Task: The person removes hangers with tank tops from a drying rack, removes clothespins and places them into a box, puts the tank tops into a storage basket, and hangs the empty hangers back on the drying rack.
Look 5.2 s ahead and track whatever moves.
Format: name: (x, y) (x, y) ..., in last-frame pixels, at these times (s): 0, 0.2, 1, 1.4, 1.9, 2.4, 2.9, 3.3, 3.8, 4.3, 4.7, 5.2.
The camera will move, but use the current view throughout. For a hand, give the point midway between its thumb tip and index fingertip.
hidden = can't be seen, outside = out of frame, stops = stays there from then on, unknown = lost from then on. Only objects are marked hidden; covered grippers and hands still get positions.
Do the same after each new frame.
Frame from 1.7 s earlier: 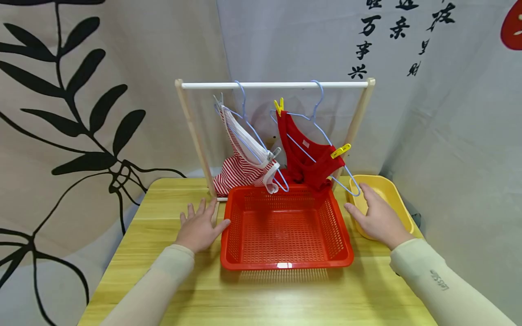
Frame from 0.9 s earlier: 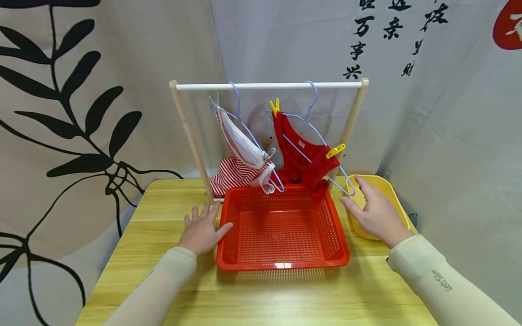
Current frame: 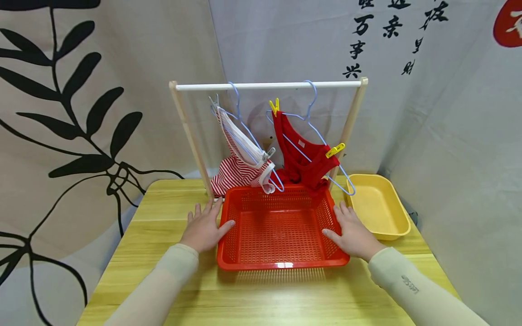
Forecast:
blue wire hanger with gray clothespins: (246, 141) (246, 141) (246, 141) (246, 141) (248, 142) (250, 140) (253, 140) (259, 140) stops
red and white striped tank top: (241, 162) (241, 162) (241, 162) (241, 162) (242, 163) (245, 164) (249, 164) (253, 165) stops
left hand: (224, 208) (223, 201) (220, 138) (218, 120) (222, 113) (221, 119) (224, 122) (230, 122) (231, 124) (222, 123) (219, 120) (216, 114)

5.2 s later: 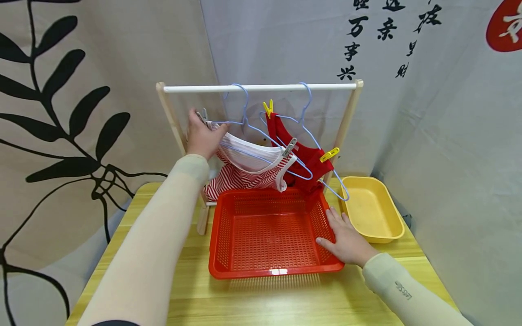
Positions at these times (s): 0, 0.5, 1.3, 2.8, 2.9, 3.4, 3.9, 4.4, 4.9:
blue wire hanger with gray clothespins: (253, 140) (256, 142) (259, 140) (260, 133) (260, 133) (261, 135) (261, 144) (264, 158) (266, 170)
red and white striped tank top: (248, 165) (251, 166) (252, 163) (252, 159) (252, 159) (252, 161) (253, 165) (254, 173) (255, 180)
left hand: (207, 115) (211, 124) (208, 123) (207, 113) (206, 112) (207, 112) (208, 120) (209, 139) (210, 155)

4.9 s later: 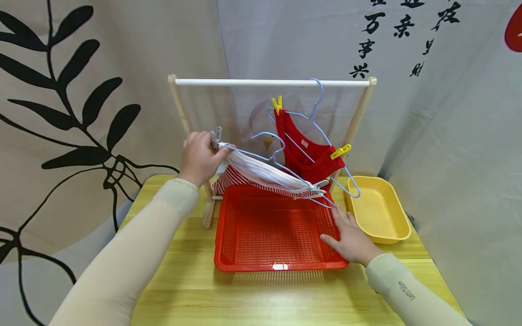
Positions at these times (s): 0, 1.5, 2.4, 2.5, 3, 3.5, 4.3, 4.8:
blue wire hanger with gray clothespins: (274, 167) (262, 200) (259, 208) (259, 208) (258, 210) (256, 211) (256, 210) (255, 205)
red and white striped tank top: (263, 177) (254, 191) (251, 195) (250, 195) (250, 196) (249, 196) (250, 195) (251, 190)
left hand: (219, 150) (215, 192) (214, 200) (213, 201) (211, 206) stops
right hand: (323, 221) (320, 222) (317, 206) (312, 202) (291, 192) (281, 194) (273, 193) (275, 184)

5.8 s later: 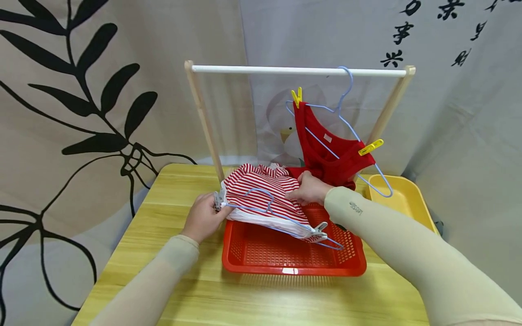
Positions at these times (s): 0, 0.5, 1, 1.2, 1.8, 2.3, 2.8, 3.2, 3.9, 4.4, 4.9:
right hand: (286, 188) (277, 189) (279, 186) (279, 182) (285, 176) (293, 182) (294, 200) (285, 184) (286, 186) (289, 182) (295, 199)

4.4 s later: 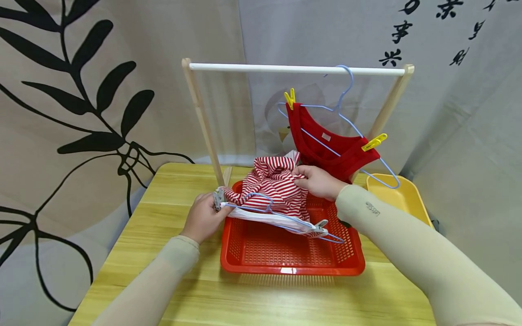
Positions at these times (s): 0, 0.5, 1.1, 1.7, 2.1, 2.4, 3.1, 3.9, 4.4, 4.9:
right hand: (288, 181) (294, 199) (281, 190) (281, 185) (279, 181) (279, 179) (286, 179) (294, 191) (297, 201) (299, 206)

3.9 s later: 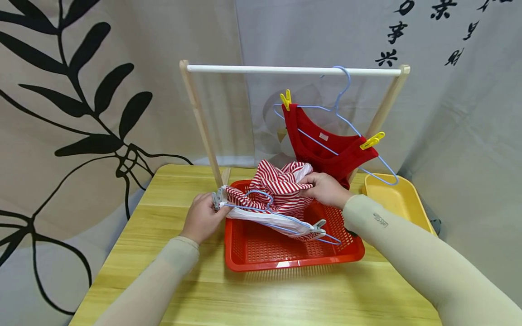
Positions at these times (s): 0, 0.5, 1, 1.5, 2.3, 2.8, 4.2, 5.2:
red and white striped tank top: (273, 197) (275, 199) (275, 202) (274, 202) (273, 205) (275, 208) (280, 215) (283, 217)
right hand: (293, 191) (296, 201) (298, 207) (297, 183) (297, 193) (303, 195) (318, 200) (329, 206)

